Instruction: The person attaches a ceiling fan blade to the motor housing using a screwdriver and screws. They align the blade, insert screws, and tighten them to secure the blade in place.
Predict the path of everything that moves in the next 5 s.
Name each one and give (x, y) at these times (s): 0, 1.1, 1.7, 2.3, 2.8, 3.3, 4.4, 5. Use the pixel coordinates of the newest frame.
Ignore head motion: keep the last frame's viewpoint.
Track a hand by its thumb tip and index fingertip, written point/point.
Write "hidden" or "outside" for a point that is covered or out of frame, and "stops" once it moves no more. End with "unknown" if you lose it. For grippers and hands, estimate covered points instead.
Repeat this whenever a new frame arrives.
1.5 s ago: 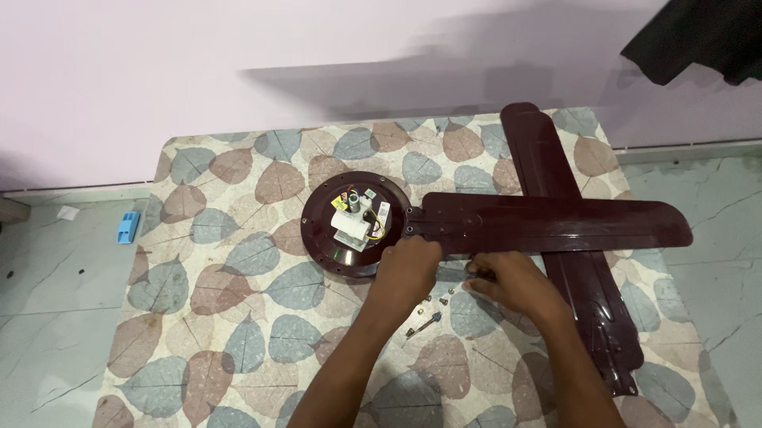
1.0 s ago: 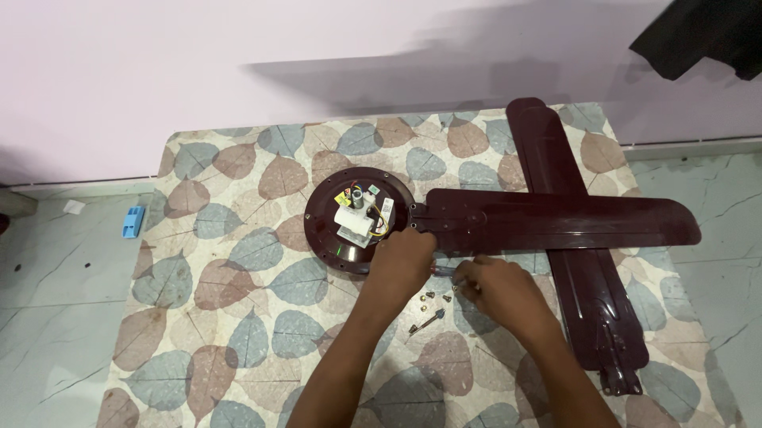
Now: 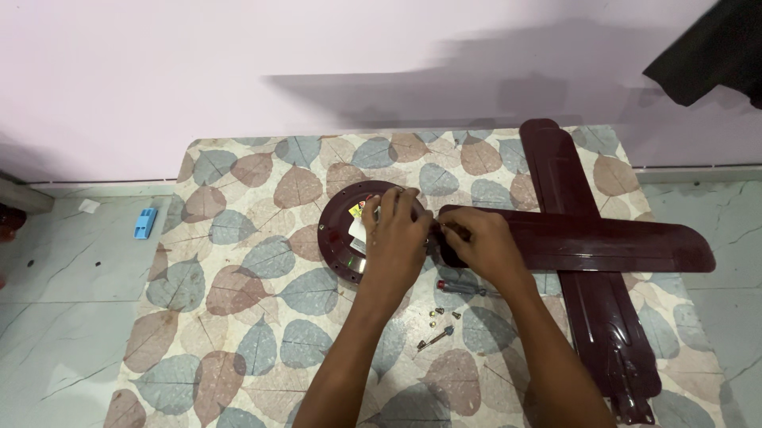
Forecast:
left hand: (418, 233)/(426, 216) (414, 245)/(419, 224) (408, 247)/(417, 232) (419, 223)/(413, 193) (442, 268)/(451, 246) (415, 238)/(423, 219) (429, 270)/(435, 248) (427, 268)/(432, 248)

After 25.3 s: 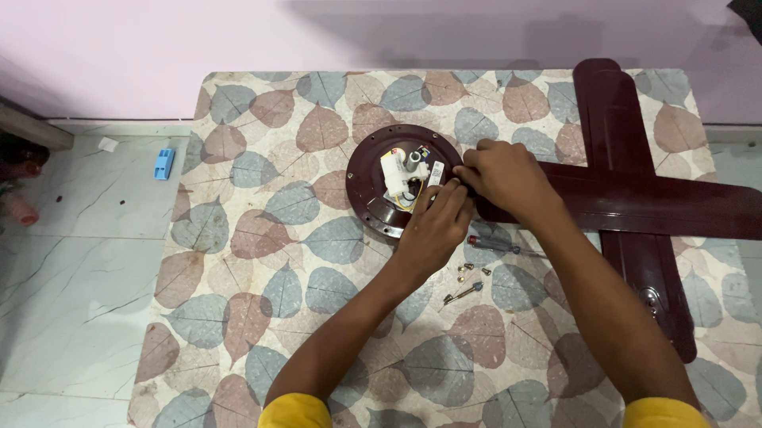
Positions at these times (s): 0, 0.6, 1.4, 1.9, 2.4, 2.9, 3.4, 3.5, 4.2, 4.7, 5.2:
small metal screw: (486, 271) (486, 271) (486, 271) (486, 271) (486, 271) (483, 245) (479, 216) (478, 209) (471, 186) (465, 189) (462, 190)
right hand: (457, 171)/(470, 169) (463, 173)/(475, 165) (458, 170)/(477, 169) (460, 171)/(473, 162) (466, 170)/(482, 177) (486, 280)/(495, 271) (487, 247)/(490, 242) (482, 217)/(484, 207) (478, 197)/(474, 181) (474, 191)/(467, 181) (472, 191)/(463, 183)

